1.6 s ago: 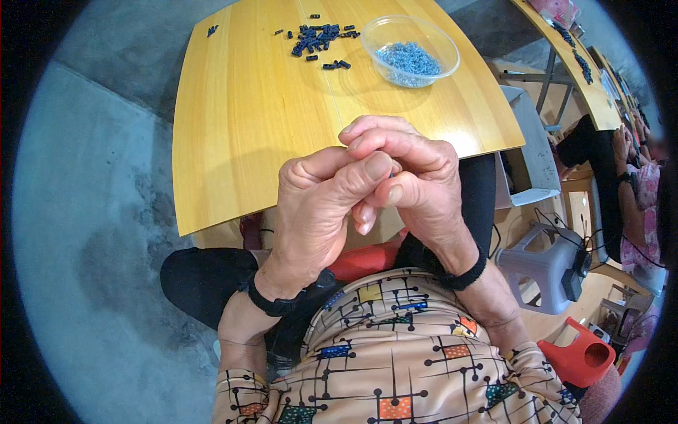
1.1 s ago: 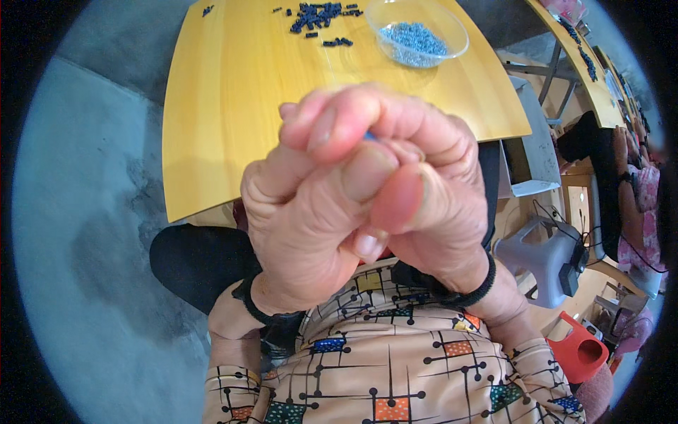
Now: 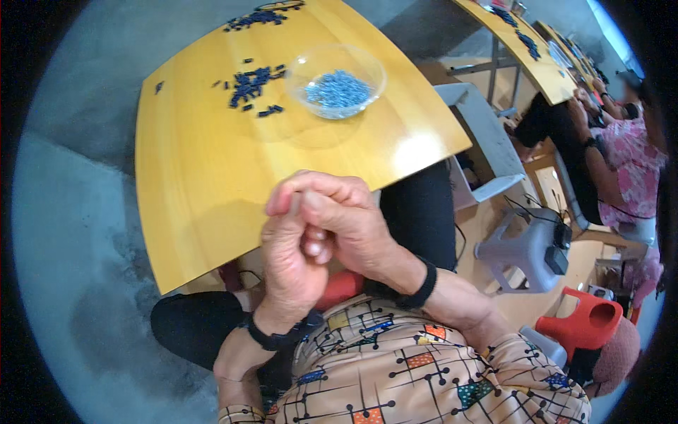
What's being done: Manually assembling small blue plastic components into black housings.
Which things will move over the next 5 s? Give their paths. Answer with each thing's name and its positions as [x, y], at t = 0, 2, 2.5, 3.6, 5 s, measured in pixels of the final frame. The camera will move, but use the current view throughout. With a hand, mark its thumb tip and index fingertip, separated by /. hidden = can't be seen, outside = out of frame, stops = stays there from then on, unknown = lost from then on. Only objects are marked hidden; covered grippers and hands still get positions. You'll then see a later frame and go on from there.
dark plastic housing: [263, 113] hidden hidden [246, 167] [256, 160]
left hand: [288, 197]/[302, 223] [260, 159]/[256, 157] [260, 180]/[254, 168] [247, 171]/[268, 159] [265, 169]/[275, 157]
right hand: [300, 197]/[281, 210] [345, 217]/[336, 191] [274, 170]/[272, 156] [338, 88]/[331, 83] [309, 88]/[299, 93]

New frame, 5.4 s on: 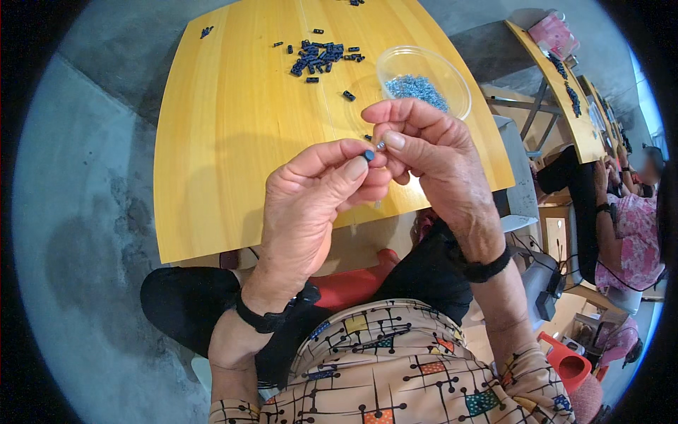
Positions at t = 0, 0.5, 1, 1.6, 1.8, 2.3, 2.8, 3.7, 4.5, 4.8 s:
dark plastic housing: [368, 156] [357, 129] [362, 167] [378, 190] [378, 187] [365, 174] [367, 174] [352, 158] [356, 164] [369, 173]
tiny light blue spring component: [380, 145] hidden hidden hidden [381, 196] hidden hidden hidden [384, 179] [383, 179]
left hand: [354, 156]/[365, 141] [347, 138]/[358, 124] [353, 172]/[353, 158] [371, 195]/[373, 179] [370, 194]/[372, 176] [359, 182]/[361, 170] [361, 182]/[362, 167] [346, 168]/[349, 153] [331, 163]/[343, 154] [352, 174]/[359, 162]
right hand: [389, 128]/[372, 116] [372, 136]/[369, 108] [367, 182]/[366, 177] [391, 197]/[386, 192] [388, 199]/[387, 194] [365, 197]/[371, 190] [370, 191]/[364, 180] [362, 176]/[356, 173] [399, 181]/[393, 171] [394, 184]/[392, 171]

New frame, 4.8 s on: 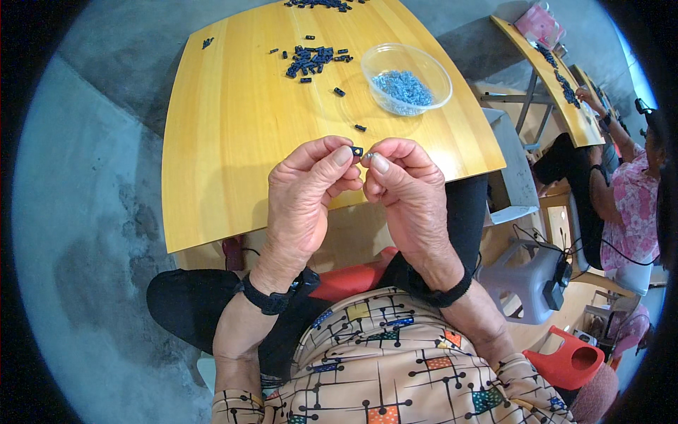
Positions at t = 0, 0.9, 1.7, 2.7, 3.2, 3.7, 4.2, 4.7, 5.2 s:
dark plastic housing: [356, 152] [361, 162] [365, 168] [374, 172] [379, 183] [373, 175] [371, 177] [361, 168] [331, 151]
tiny light blue spring component: [369, 156] [369, 165] [371, 173] [379, 175] [385, 187] [379, 179] [378, 181] [369, 171] [333, 153]
left hand: [340, 153]/[346, 143] [351, 165]/[352, 153] [356, 167]/[355, 156] [362, 169]/[365, 161] [375, 186]/[371, 173] [367, 176]/[364, 163] [370, 179]/[364, 168] [358, 170]/[355, 160] [314, 148]/[320, 139]
right hand: [379, 159]/[376, 149] [373, 169]/[377, 160] [377, 175]/[381, 170] [386, 176]/[384, 168] [388, 188]/[390, 176] [384, 180]/[381, 169] [384, 182]/[375, 180] [377, 169]/[372, 169] [367, 132]/[369, 124]

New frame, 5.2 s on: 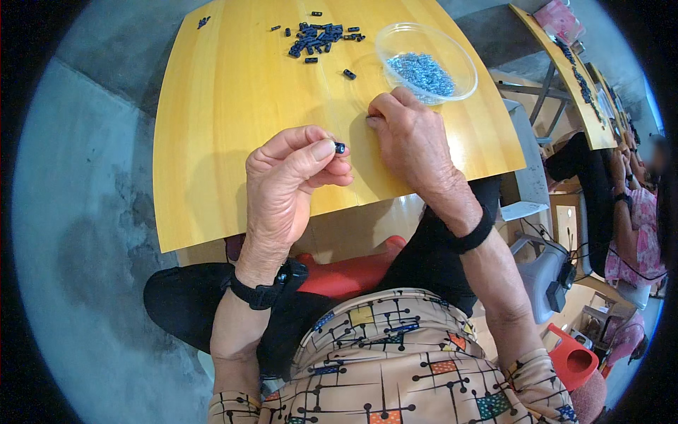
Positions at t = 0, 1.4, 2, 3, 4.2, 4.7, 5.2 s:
dark plastic housing: [339, 147] [352, 172] [357, 182] [364, 169] [364, 168] [365, 168] [360, 164]
tiny light blue spring component: [342, 149] [358, 176] hidden hidden hidden hidden hidden
left hand: [319, 143]/[326, 133] [349, 174]/[348, 158] [364, 195]/[351, 173] [360, 171]/[365, 148] [346, 155]/[346, 143] unknown
right hand: [379, 122]/[381, 112] [370, 192]/[378, 180] [370, 204]/[384, 188] [365, 207]/[375, 158] [373, 183]/[378, 143] [378, 174]/[369, 149] [373, 178]/[362, 147]

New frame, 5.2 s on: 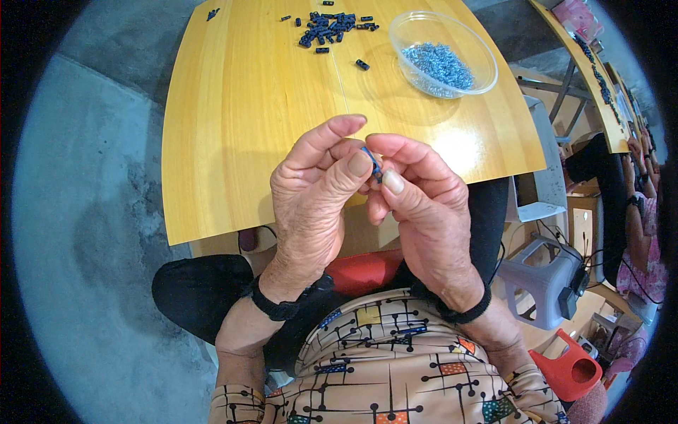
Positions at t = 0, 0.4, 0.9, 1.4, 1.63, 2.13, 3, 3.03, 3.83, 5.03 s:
dark plastic housing: [371, 160] [368, 156] [374, 147] [372, 154] [374, 156] [396, 182] [408, 207] [408, 207] [408, 202] [382, 168]
small dark plastic lever piece: [378, 174] [376, 170] [382, 158] [381, 167] [383, 172] [403, 196] [417, 219] [417, 220] [414, 221] [391, 182]
left hand: [362, 154]/[353, 122] [359, 146]/[347, 110] [343, 143]/[365, 153] [358, 156]/[381, 163] [361, 157]/[383, 165] [379, 173]/[401, 173] [398, 211]/[412, 190] [398, 212]/[412, 190] [393, 204]/[407, 187] [363, 162]/[384, 182]
right hand: [385, 175]/[374, 142] [385, 173]/[356, 142] [391, 161]/[371, 132] [388, 168]/[367, 136] [383, 183]/[371, 132] [387, 223]/[376, 164] [433, 249]/[379, 180] [434, 249]/[380, 179] [395, 266]/[371, 180] [376, 196]/[352, 162]

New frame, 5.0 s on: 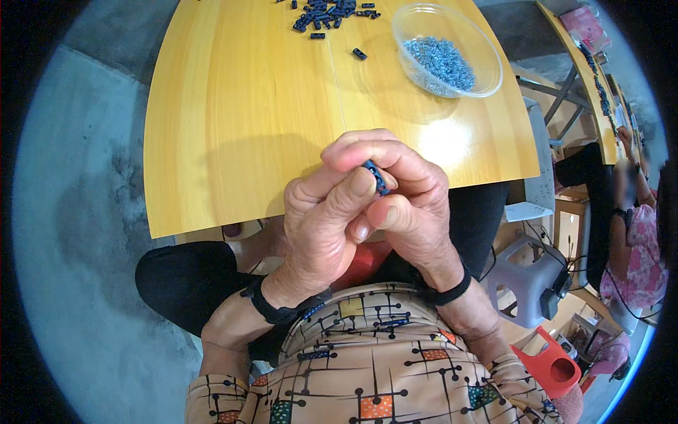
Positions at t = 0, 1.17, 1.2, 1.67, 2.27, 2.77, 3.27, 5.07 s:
dark plastic housing: [374, 175] [580, 161] [579, 161] hidden hidden hidden hidden hidden
left hand: [354, 168]/[375, 187] [392, 278]/[396, 271] [389, 283]/[392, 277] [317, 233]/[320, 226] [310, 221]/[312, 217] [321, 239]/[322, 235] [343, 227]/[345, 216] [310, 31]/[306, 29]
right hand: [367, 206]/[342, 165] [587, 170]/[580, 140] [586, 169]/[579, 142] [571, 151]/[562, 137] [562, 151]/[553, 142] [548, 166]/[539, 169] [545, 154]/[542, 149] [423, 149]/[419, 137]

